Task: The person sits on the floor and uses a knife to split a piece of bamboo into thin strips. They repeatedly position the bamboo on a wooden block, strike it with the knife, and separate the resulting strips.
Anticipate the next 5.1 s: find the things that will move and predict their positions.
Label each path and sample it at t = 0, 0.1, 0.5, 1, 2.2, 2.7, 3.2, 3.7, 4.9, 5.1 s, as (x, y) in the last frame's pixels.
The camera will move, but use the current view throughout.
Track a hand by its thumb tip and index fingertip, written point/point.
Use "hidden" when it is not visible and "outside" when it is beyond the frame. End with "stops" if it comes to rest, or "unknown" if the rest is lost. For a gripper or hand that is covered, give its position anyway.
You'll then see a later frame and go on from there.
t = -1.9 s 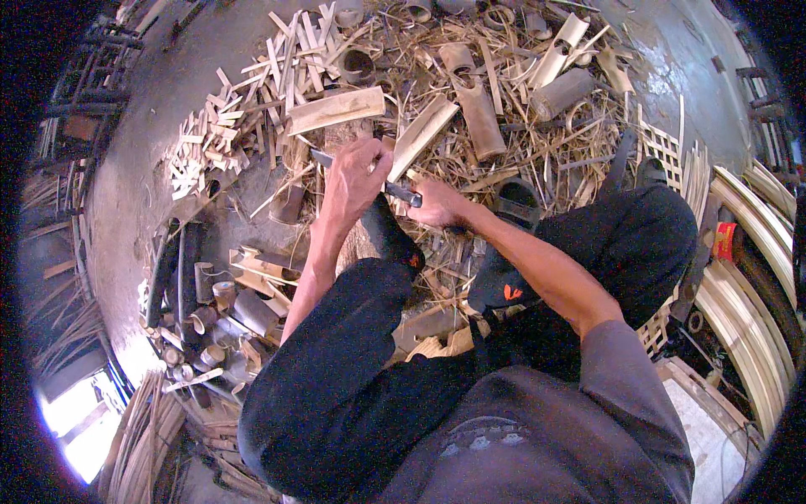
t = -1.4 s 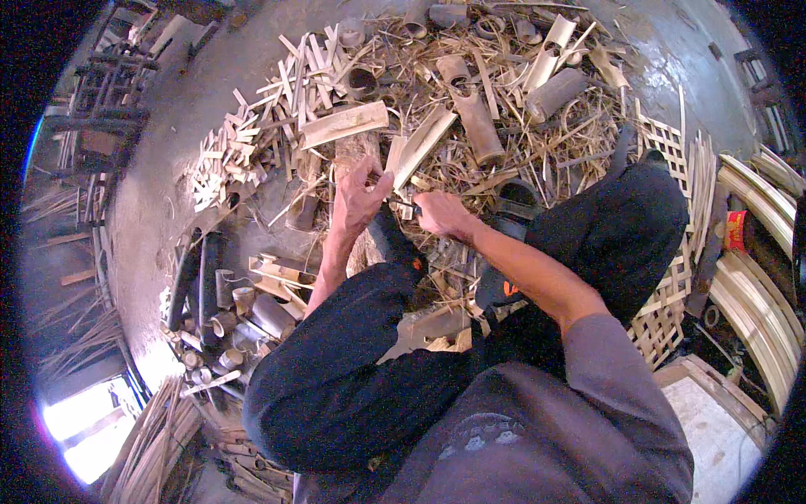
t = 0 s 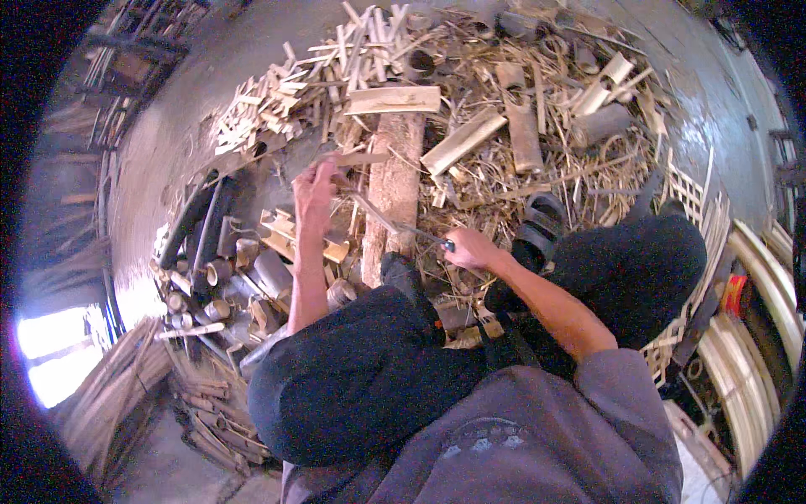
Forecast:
long-bladed knife: (413, 231) (422, 226) (416, 177) (397, 234) (427, 221) (439, 246) (442, 212) (444, 226) (409, 207) (380, 225)
thin bamboo strip: (373, 209) (347, 210) (349, 204) (366, 212) (365, 211) (251, 162) hidden hidden hidden hidden
pale flat bamboo strip: (355, 160) (320, 163) (347, 199) (347, 199) (347, 199) (347, 199) (357, 197) (342, 211) (353, 194) (367, 191)
left hand: (330, 155)/(336, 160) (278, 167)/(286, 165) (333, 218)/(339, 212) (342, 225)/(351, 234) (349, 219)/(358, 223) (251, 174)/(265, 171) (344, 195)/(357, 213) (320, 213)/(328, 208) (370, 215)/(371, 208) (373, 240)/(382, 227)
right hand: (447, 252)/(450, 247) (453, 251)/(457, 246) (444, 225)/(444, 192) (416, 253)/(427, 260) (445, 240)/(455, 249) (448, 243)/(457, 248) (461, 241)/(470, 250) (444, 243)/(452, 251) (433, 236)/(446, 228) (427, 225)/(431, 208)

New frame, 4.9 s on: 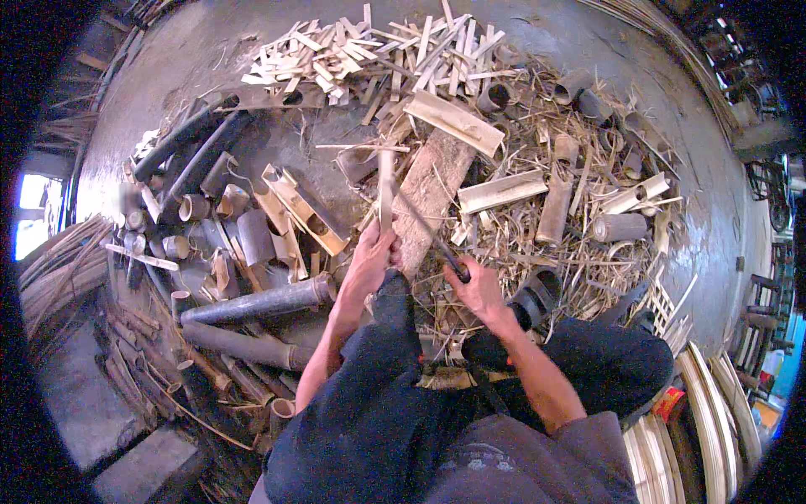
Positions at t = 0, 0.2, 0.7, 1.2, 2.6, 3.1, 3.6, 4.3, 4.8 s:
long-bladed knife: (431, 233) (397, 240) (498, 180) (450, 196) (435, 207) (434, 206) (435, 203) (433, 191) (430, 179)
pale flat bamboo strip: (385, 199) (408, 206) (361, 175) (383, 212) (429, 231) (428, 231) (432, 230) (436, 226) (436, 222)
left hand: (394, 229)/(396, 221) (395, 259)/(406, 247) (377, 189)/(378, 176) (388, 200)/(394, 188) (426, 222)/(434, 233) (425, 222)/(433, 236) (426, 222)/(431, 237) (428, 219)/(432, 233) (424, 209)/(434, 224)
right hand: (445, 272)/(457, 267) (446, 260)/(454, 244) (495, 226)/(498, 241) (457, 269)/(457, 236) (460, 249)/(445, 289) (451, 254)/(440, 278) (450, 255)/(435, 255) (450, 257)/(447, 232) (450, 256)/(446, 227)

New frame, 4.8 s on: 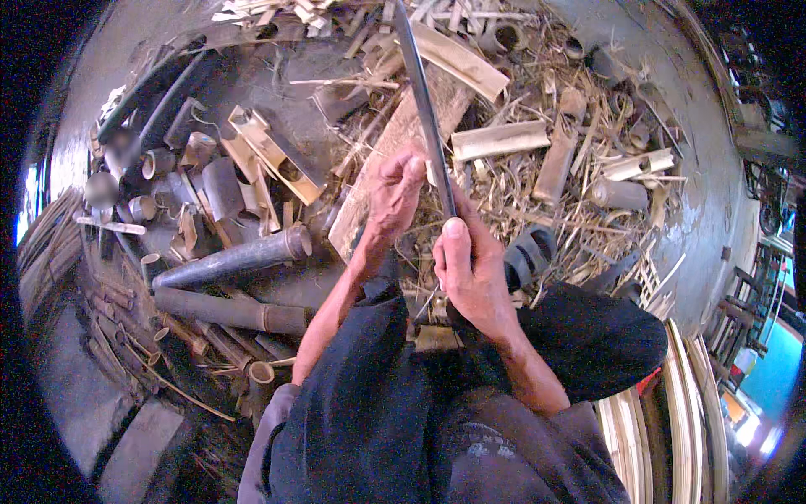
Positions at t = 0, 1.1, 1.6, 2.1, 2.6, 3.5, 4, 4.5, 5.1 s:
long-bladed knife: (429, 126) (456, 143) (486, 172) (496, 181) (483, 187) (372, 167) (346, 186) (378, 165) (380, 175)
pale flat bamboo strip: (431, 174) (439, 169) (441, 198) (450, 202) (446, 203) (363, 199) (323, 211) (365, 179) (377, 210)
left hand: (418, 159)/(428, 176) (412, 186)/(400, 157) (513, 244)/(512, 225) (526, 250)/(508, 251) (516, 257)/(512, 253) (390, 193)/(368, 174) (352, 199)/(341, 182) (403, 175)/(390, 161) (396, 186)/(369, 127)
right hand: (449, 219)/(444, 182) (469, 200)/(460, 215) (479, 258)/(491, 233) (479, 257)/(495, 231) (477, 268)/(492, 237) (401, 227)/(411, 212) (377, 243)/(380, 220) (403, 225)/(407, 203) (390, 222)/(393, 208)

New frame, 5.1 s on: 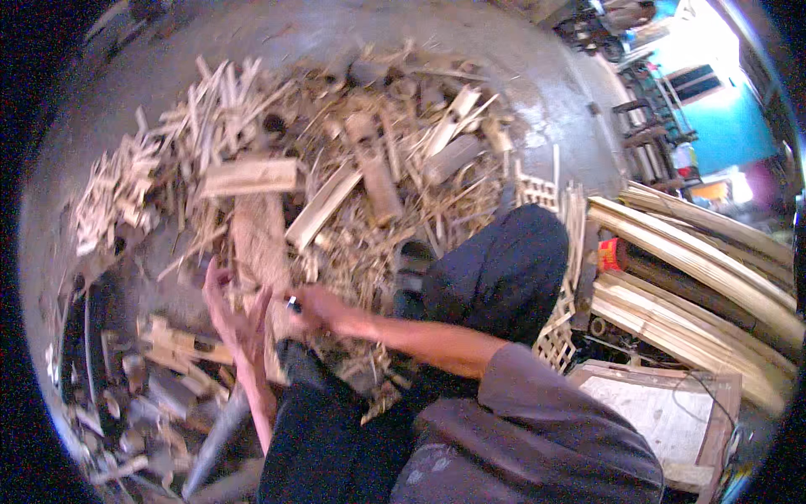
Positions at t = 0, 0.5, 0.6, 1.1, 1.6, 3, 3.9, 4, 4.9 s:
long-bladed knife: (258, 285) (253, 298) (262, 287) (255, 285) (267, 301) (278, 305) (301, 319) (300, 314) (321, 319)
pale flat bamboo strip: (275, 312) (251, 329) (273, 269) (266, 258) (279, 287) (253, 358) (253, 345) (255, 343) (131, 264)
left hand: (264, 286)/(215, 257) (229, 351)/(205, 338) (234, 349)/(217, 338) (253, 300)/(227, 279) (277, 345)/(233, 313) (235, 358)/(231, 352) (241, 362)/(241, 358) (242, 363)/(243, 359) (290, 255)/(275, 241)
right hand: (290, 314)/(286, 302) (279, 328)/(278, 313) (291, 316)/(293, 308) (296, 317)/(301, 312) (303, 327)/(308, 317) (309, 328)/(311, 312) (329, 352)/(328, 338) (330, 350)/(330, 337) (341, 341)/(343, 334)

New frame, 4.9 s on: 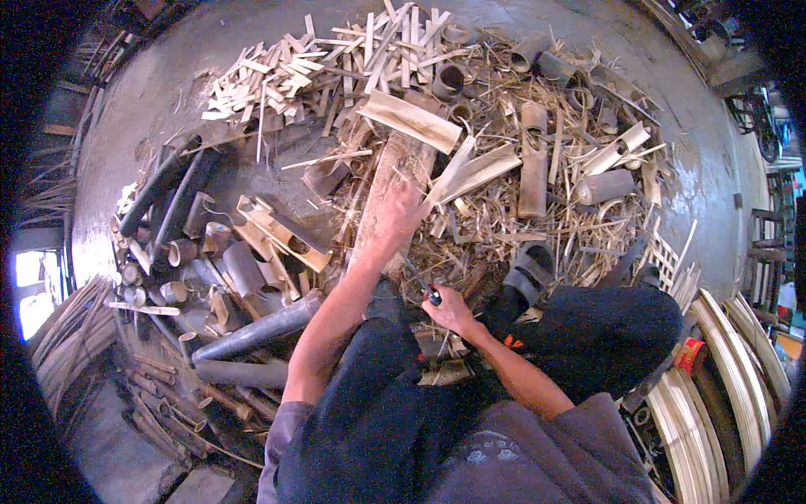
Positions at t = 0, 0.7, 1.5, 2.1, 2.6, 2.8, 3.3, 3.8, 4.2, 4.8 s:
long-bladed knife: (416, 273) (383, 259) (346, 265) (409, 236) (409, 230) (396, 248) (415, 230) (398, 258) (400, 253) (417, 229)
thin bamboo strip: (450, 171) (344, 265) (354, 251) (331, 217) (369, 258) (365, 260) (371, 252) stops
left hand: (418, 199)/(408, 181) (335, 277)/(332, 274) (323, 270)/(318, 260) (360, 219)/(364, 215) (369, 269)/(372, 272) (366, 268)/(368, 272) (366, 265)/(371, 266) (360, 271)/(356, 268) (362, 273)/(357, 274) (368, 269)/(361, 267)
right hand: (425, 303)/(429, 298) (418, 292)/(421, 278) (397, 304)/(397, 283) (430, 272)/(436, 268) (437, 272)/(439, 256) (437, 271)/(441, 258) (448, 266)/(448, 251) (441, 284)/(441, 267) (448, 275)/(444, 258) (460, 258)/(459, 242)

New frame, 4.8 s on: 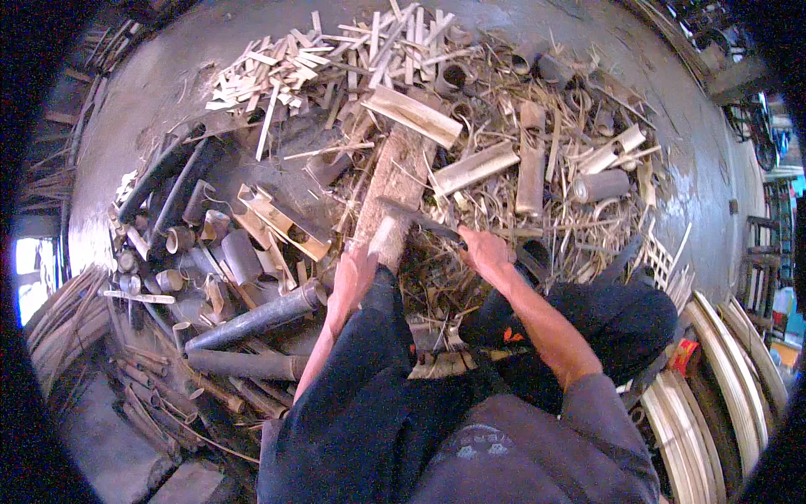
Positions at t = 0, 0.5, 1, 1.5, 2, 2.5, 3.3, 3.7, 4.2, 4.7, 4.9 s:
long-bladed knife: (424, 222) (409, 242) (421, 266) (467, 214) (404, 169) (385, 180) (384, 191) (368, 160) (424, 168) (413, 200) (397, 199)
thin bamboo strip: (378, 239) (235, 84) hidden hidden hidden hidden hidden hidden hidden hidden hidden
split bamboo section with dark outer skin: (475, 168) (475, 168) (478, 167) (420, 153) (373, 190) (378, 212) (375, 212) (371, 207) (404, 185) (392, 192) (382, 192)
left hand: (375, 257)/(368, 255) (257, 99)/(246, 100) (463, 194)/(465, 180) (408, 163)/(410, 153) (379, 207)/(369, 205) (391, 211)/(384, 207) (394, 210)/(388, 205) (380, 202)/(376, 199) (395, 200)/(393, 199) (380, 205)/(377, 198) (375, 209)/(363, 191)
right hand: (465, 252)/(464, 237) (435, 269)/(445, 265) (417, 275)/(427, 280) (453, 253)/(454, 261) (435, 230)/(432, 222) (414, 222)/(410, 226) (407, 234)/(418, 226) (406, 225)/(416, 217) (444, 218)/(454, 207) (413, 226)/(423, 219) (405, 236)/(414, 222)

